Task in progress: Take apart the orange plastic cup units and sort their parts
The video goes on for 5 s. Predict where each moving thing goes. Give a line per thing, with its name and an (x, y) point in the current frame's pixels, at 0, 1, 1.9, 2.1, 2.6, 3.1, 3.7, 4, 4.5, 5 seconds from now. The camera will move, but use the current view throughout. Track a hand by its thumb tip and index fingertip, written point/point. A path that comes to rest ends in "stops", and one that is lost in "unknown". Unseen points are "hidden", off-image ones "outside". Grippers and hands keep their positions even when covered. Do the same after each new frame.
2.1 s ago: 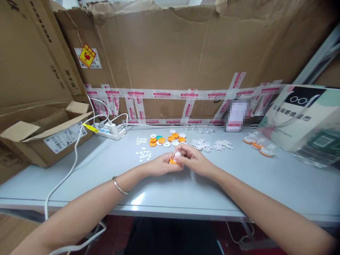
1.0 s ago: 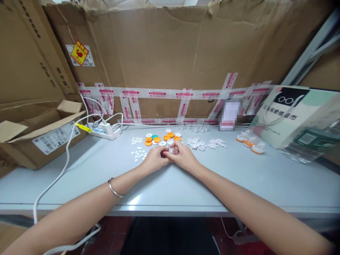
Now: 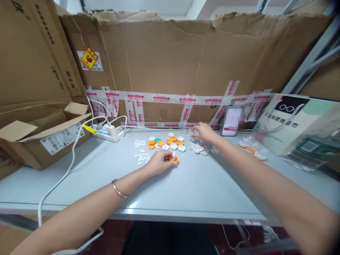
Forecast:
white plastic spindle piece: (174, 154) (185, 138) (183, 138) (180, 140) (178, 145) (179, 147) (179, 150) (175, 144) (161, 135) (167, 140)
small white plastic clip: hidden hidden hidden hidden (179, 146) (179, 147) (180, 151) (177, 152) (194, 136) (206, 141)
left hand: (178, 163)/(177, 162) (180, 165)/(175, 160) (180, 142)/(183, 139) (179, 146)/(182, 139) (175, 146)/(181, 143) (174, 149)/(181, 146) (177, 151)/(182, 148) (174, 146)/(175, 142) (165, 136)/(165, 135) (169, 140)/(169, 140)
right hand: (192, 135)/(193, 131) (178, 141)/(184, 148) (183, 141)/(184, 148) (182, 142)/(182, 150) (181, 144)/(175, 143) (180, 146)/(174, 144) (178, 147)/(177, 150) (177, 148)/(178, 148) (195, 135)/(195, 137) (205, 141)/(206, 143)

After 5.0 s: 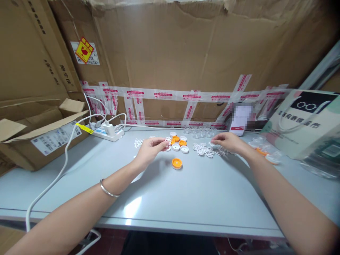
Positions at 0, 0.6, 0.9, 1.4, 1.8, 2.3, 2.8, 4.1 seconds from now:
white plastic spindle piece: (168, 142) (173, 145) (178, 146) (178, 148) (179, 151) (180, 152) (171, 140) (232, 149)
white plastic spoked insert: hidden hidden (179, 147) (179, 148) (180, 152) (181, 153) (202, 145) hidden
left hand: (171, 142)/(171, 142) (174, 145)/(175, 147) (177, 148)/(178, 146) (176, 150)/(181, 147) (177, 152)/(182, 152) (180, 155)/(183, 151) (173, 144)/(173, 139) (178, 160)/(177, 153)
right hand: (211, 143)/(211, 144) (195, 140)/(195, 142) (179, 150)/(176, 147) (181, 146)/(178, 146) (181, 150)/(177, 149) (179, 153)/(178, 154) (203, 144)/(202, 146) (229, 147)/(236, 150)

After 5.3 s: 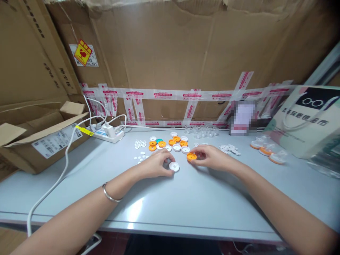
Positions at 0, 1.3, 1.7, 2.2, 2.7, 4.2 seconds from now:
orange plastic disc: (192, 157) (184, 153) stops
tiny white plastic cap: hidden (175, 167) (175, 166) (144, 148) (143, 149) hidden
left hand: (173, 173)/(176, 165) (176, 169)/(175, 167) (174, 169)/(172, 172) (140, 150)/(143, 153) (141, 150)/(141, 155) (157, 145)/(156, 146)
right hand: (191, 161)/(189, 157) (177, 173)/(176, 170) (177, 173)/(176, 169) (179, 173)/(174, 169) (180, 173)/(179, 171) (181, 161)/(181, 159)

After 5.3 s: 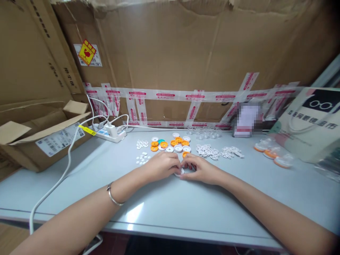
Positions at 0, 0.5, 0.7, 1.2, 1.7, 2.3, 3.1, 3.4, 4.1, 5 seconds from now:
white round base disc: (180, 172) (181, 173) (180, 172) (179, 171) (180, 170) (188, 147) (186, 150) (185, 152) (161, 136) hidden
small white gear: hidden hidden hidden (179, 171) (179, 171) (179, 171) (179, 167) (136, 126) hidden hidden
small axle pin: (180, 169) (172, 162) (170, 159) (163, 152) (126, 148) hidden hidden hidden hidden hidden
left hand: (181, 171)/(180, 173) (179, 170)/(176, 171) (180, 171)/(175, 173) (161, 152)/(161, 154) (122, 148)/(122, 150) (144, 142)/(136, 147) (173, 164)/(179, 167) (135, 134)/(139, 129) (132, 140)/(136, 136) (140, 139)/(140, 137)
right hand: (181, 177)/(181, 171) (181, 177)/(182, 173) (181, 176)/(184, 173) (181, 177)/(179, 170) (183, 177)/(181, 170) (190, 149)/(189, 147) (186, 153)/(186, 150) (184, 156)/(184, 150) (162, 139)/(162, 136) (286, 145)/(307, 152)

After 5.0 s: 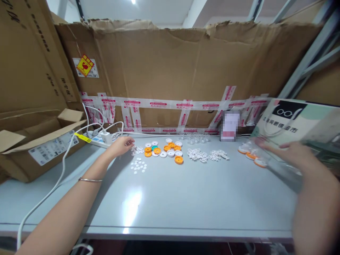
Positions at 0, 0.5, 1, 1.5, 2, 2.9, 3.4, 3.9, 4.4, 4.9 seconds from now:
orange and white cup unit: (261, 161) (243, 164) (220, 167) (170, 166) (172, 170) (180, 219) (179, 222) (178, 229) (180, 240) (181, 237)
clear plastic dome cover: (262, 158) (243, 160) (222, 163) (172, 164) (171, 164) (176, 187) (176, 187) (175, 191) (176, 201) (178, 198)
left hand: (134, 144)/(135, 143) (133, 142)/(132, 143) (136, 140)/(134, 141) (166, 177)/(165, 169) (172, 177)/(166, 171) (183, 207)/(176, 196) (180, 206)/(174, 193) (177, 217)/(173, 202) (176, 230)/(175, 212) (179, 226)/(180, 207)

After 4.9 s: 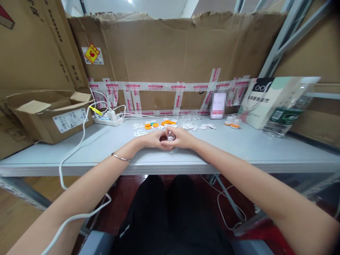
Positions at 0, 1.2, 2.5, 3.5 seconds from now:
clear plastic dome cover: (171, 137) (170, 137) (196, 118) hidden
right hand: (162, 144)/(169, 138) (167, 141)/(165, 134) (193, 120)/(196, 115) (164, 139)/(168, 139)

